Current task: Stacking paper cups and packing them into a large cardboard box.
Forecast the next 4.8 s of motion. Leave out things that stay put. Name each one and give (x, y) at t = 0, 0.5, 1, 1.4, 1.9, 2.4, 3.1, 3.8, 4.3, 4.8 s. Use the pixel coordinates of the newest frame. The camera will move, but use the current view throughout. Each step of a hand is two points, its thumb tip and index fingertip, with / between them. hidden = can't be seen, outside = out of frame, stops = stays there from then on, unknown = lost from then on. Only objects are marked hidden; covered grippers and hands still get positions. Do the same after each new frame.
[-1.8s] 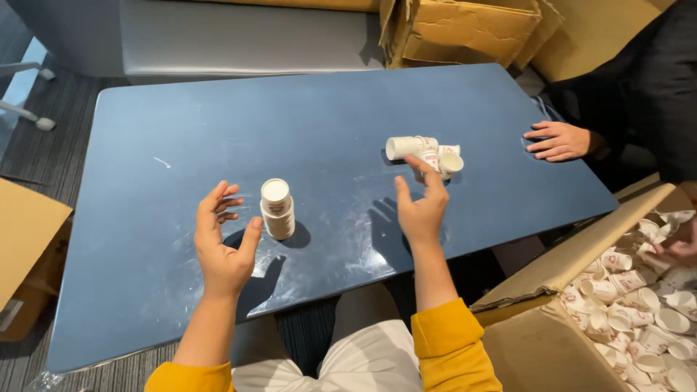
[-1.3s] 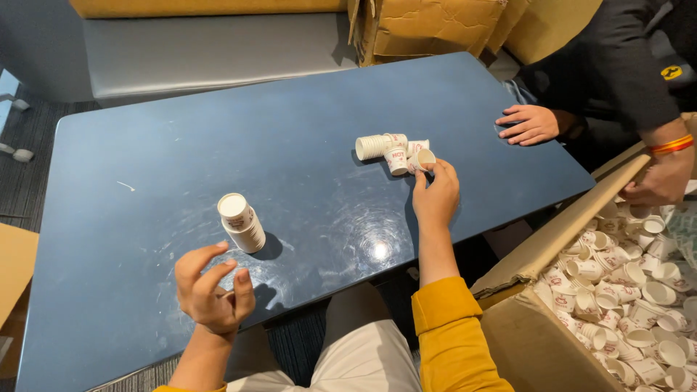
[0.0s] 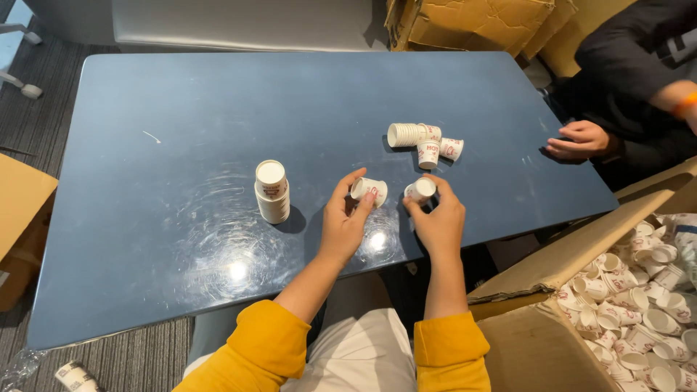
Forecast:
white paper cup with red print: (369, 192) (381, 200) (265, 163) (275, 165) (279, 177) (261, 178) hidden hidden hidden hidden
white paper cup with red print: (419, 192) (409, 188) (409, 188) (409, 188) (409, 188) (419, 182) (268, 147) (252, 163) (270, 174) (270, 177)
left hand: (371, 195)/(364, 172) (376, 216)/(365, 184) (241, 179)/(237, 139) (252, 175)/(254, 143) (262, 200)/(258, 168) (228, 198)/(222, 180) (256, 177)/(263, 145) (238, 179)/(242, 147) (247, 197)/(260, 164) (268, 210)/(235, 154)
right hand: (401, 201)/(419, 178) (395, 191)/(393, 175) (275, 175)/(271, 142) (282, 170)/(274, 142) (285, 194)/(277, 159) (405, 183)/(432, 164) (283, 160)/(297, 117) (270, 180)/(276, 144) (281, 194)/(284, 166) (283, 220)/(308, 158)

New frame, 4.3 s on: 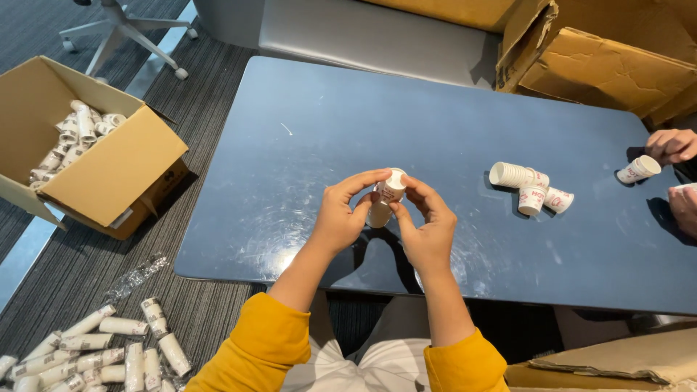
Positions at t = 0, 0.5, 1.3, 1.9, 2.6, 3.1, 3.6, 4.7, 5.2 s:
clear plastic sleeve: hidden hidden hidden hidden hidden hidden hidden outside (540, 301)
left hand: (365, 200)/(387, 175) (380, 215)/(367, 161) (350, 242)/(329, 187) (374, 264)/(337, 203) (335, 249)/(312, 196) (362, 260)/(327, 201) (370, 249)/(336, 192) (361, 241)/(323, 185) (449, 309)/(447, 265)
right hand: (393, 205)/(403, 181) (385, 228)/(423, 179) (444, 364)/(456, 308) outside outside unknown

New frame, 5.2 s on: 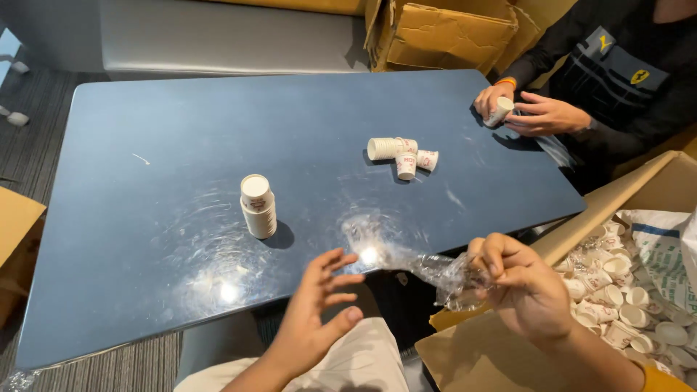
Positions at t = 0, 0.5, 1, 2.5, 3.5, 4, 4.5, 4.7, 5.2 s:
tall stack of white paper cups: (258, 208) (258, 208) (258, 208) (258, 208) (258, 208) (258, 208) (258, 208) (255, 214) (319, 200)
clear plastic sleeve: (419, 265) (396, 281) (387, 288) (273, 290) (264, 288) (218, 293) (169, 252) (161, 233) (220, 226)
left hand: (345, 302)/(337, 261) (355, 272)/(349, 269) (347, 281)/(329, 274) (193, 293)/(172, 308) (193, 308)/(170, 274) (217, 322)/(144, 258) (188, 255)/(196, 229) (180, 235)/(185, 210) (237, 230)/(245, 204)
right hand: (498, 275)/(499, 271) (460, 270)/(445, 249) (450, 302)/(433, 265) (327, 265)/(326, 254) (322, 289)/(326, 252) (273, 274)/(274, 247) (273, 225)/(291, 177) (250, 243)/(257, 192) (315, 217)/(319, 185)

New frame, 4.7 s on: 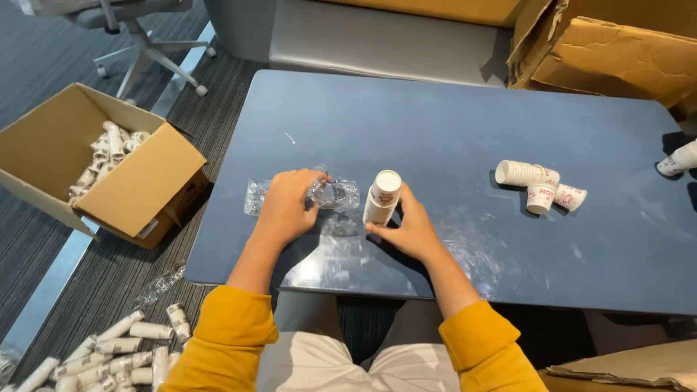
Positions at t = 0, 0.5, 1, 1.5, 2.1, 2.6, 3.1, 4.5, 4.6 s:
tall stack of white paper cups: (381, 200) (448, 203) (433, 212) (413, 216) (404, 221) (398, 221) (398, 226) stops
clear plastic sleeve: (305, 196) (351, 203) (349, 209) (335, 213) (337, 211) (340, 204) (340, 205) (354, 194) (353, 193)
left hand: (317, 202)/(328, 181) (363, 211)/(378, 189) (382, 224)/(390, 197) (387, 230)/(387, 202) (389, 236)/(397, 198) (386, 235)/(396, 191) (385, 238)/(405, 193) (394, 230)/(397, 203) (391, 230)/(397, 199)
right hand: (368, 225)/(386, 180) (436, 219)/(450, 189) (460, 232)/(452, 194) (438, 232)/(434, 202) (415, 240)/(420, 208) (405, 247)/(414, 217) (400, 254)/(403, 218) (395, 253)/(405, 210) (407, 253)/(403, 215)

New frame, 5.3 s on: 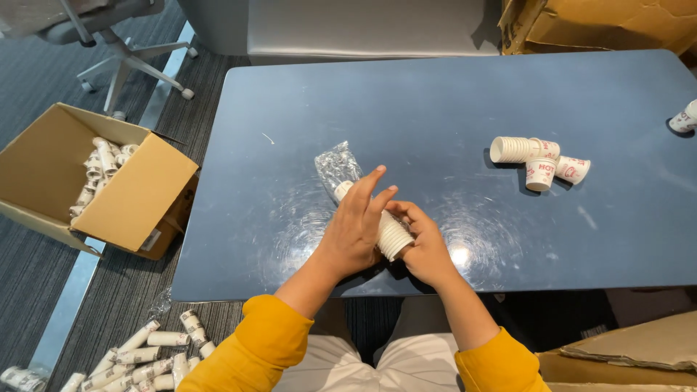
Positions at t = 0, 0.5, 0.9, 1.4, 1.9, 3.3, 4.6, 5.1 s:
tall stack of white paper cups: (379, 222) (389, 211) (382, 212) (396, 190) (364, 184) (360, 187) (389, 190) (396, 202)
clear plastic sleeve: (351, 191) (370, 200) (369, 192) (397, 199) (368, 195) (362, 190) (389, 187) (394, 198)
left hand: (386, 232)/(394, 186) (335, 190)/(302, 188) (389, 191)/(386, 181) (420, 220)/(414, 208) (369, 193)/(387, 193) (378, 199)/(395, 195) (412, 225)/(416, 211) (367, 214)/(375, 200)
right hand: (390, 241)/(387, 206) (410, 218)/(419, 208) (391, 233)/(406, 202) (417, 219)/(426, 223) (395, 230)/(410, 219) (399, 236)/(400, 219) (408, 217)/(435, 204) (412, 226)/(422, 208)

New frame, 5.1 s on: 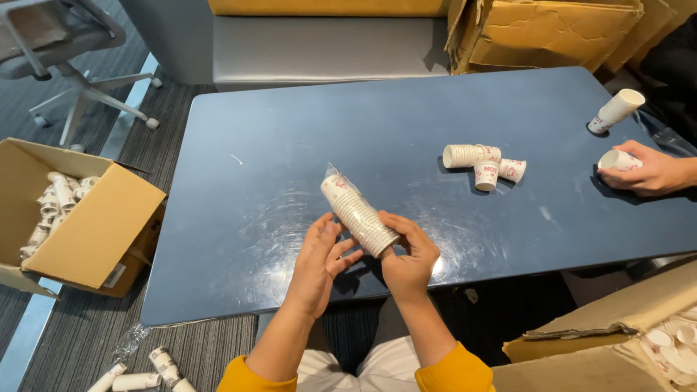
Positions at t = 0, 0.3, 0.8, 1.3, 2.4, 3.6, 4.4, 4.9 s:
tall stack of white paper cups: (358, 215) (350, 224) (369, 242) (369, 257) outside hidden hidden hidden
clear plastic sleeve: (356, 211) (347, 221) (366, 239) (367, 254) outside hidden hidden hidden
white paper cup with red HOT print: (487, 174) (487, 174) (487, 174) (487, 174) (487, 174) (487, 174) (489, 173) (439, 199)
left hand: (332, 227)/(340, 215) (345, 238)/(349, 220) (361, 266)/(378, 242) (351, 247)/(359, 239) outside (378, 214)/(378, 190) (345, 183)/(342, 173) (433, 209)/(438, 184)
right hand: (376, 236)/(382, 218) (370, 258)/(377, 233) (373, 269)/(390, 246) (395, 274)/(406, 267) outside (565, 286)/(584, 274) (478, 185)/(500, 178) (441, 214)/(450, 192)

